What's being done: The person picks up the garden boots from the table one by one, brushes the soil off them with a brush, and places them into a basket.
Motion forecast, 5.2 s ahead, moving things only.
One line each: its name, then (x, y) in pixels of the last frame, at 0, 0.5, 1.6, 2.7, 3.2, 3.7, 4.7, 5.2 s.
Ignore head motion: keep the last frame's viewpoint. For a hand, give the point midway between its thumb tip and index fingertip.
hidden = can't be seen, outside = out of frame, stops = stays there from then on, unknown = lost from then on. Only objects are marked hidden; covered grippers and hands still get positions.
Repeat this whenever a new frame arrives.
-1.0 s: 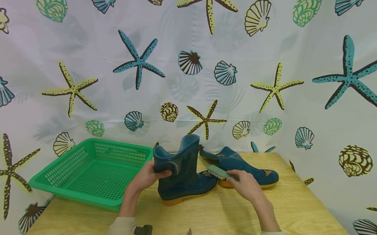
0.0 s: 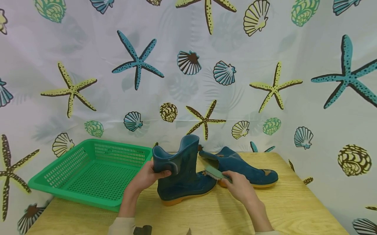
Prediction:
pale green scrub brush: (216, 174) (216, 169) (217, 179) (223, 180) (219, 177) (222, 176) (218, 178) (216, 174)
left hand: (174, 168) (174, 168) (172, 160) (172, 161) (173, 163) stops
right hand: (221, 174) (221, 170) (222, 180) (230, 179) (224, 177) (227, 176) (223, 178) (222, 174)

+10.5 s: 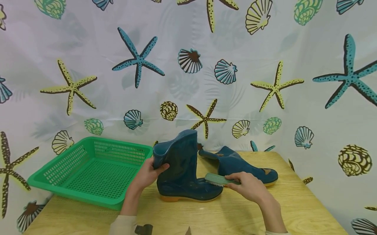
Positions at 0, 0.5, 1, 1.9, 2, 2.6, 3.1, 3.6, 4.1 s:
pale green scrub brush: (219, 180) (225, 179) (218, 178) (226, 178) (226, 178) (225, 175) (218, 180) (224, 179) (220, 178)

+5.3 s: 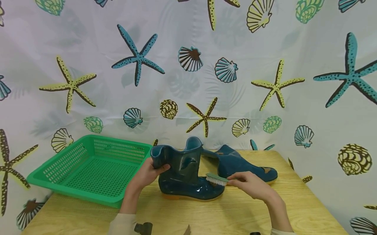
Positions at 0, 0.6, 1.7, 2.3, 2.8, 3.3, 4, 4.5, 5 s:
pale green scrub brush: (220, 180) (225, 181) (217, 162) (215, 167) (213, 166) (209, 168) (207, 169) (207, 169) (210, 166)
left hand: (174, 159) (174, 159) (173, 160) (170, 152) (160, 138) (175, 151) (190, 170) (192, 170) (190, 165)
right hand: (227, 177) (231, 179) (219, 163) (217, 166) (215, 167) (213, 168) (212, 169) (212, 170) (215, 167)

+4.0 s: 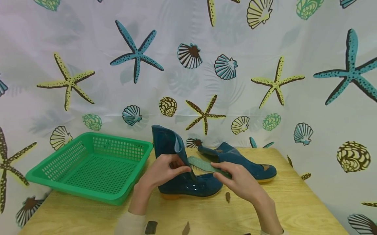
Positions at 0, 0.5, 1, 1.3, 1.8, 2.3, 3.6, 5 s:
pale green scrub brush: (206, 166) (206, 166) (209, 164) (210, 165) (211, 164) (213, 162) (212, 158) (213, 155)
left hand: (189, 168) (191, 168) (189, 163) (185, 160) (180, 153) (177, 152) (182, 153) (179, 154)
right hand: (211, 167) (211, 168) (214, 165) (216, 165) (217, 164) (219, 163) (219, 160) (221, 158)

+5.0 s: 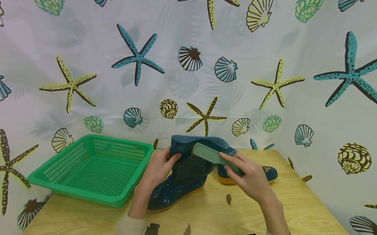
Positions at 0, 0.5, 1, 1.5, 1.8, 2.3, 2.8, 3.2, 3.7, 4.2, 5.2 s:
pale green scrub brush: (214, 157) (210, 163) (211, 160) (211, 163) (211, 161) (213, 164) (208, 162) (211, 165) (215, 160) (218, 163) (216, 160)

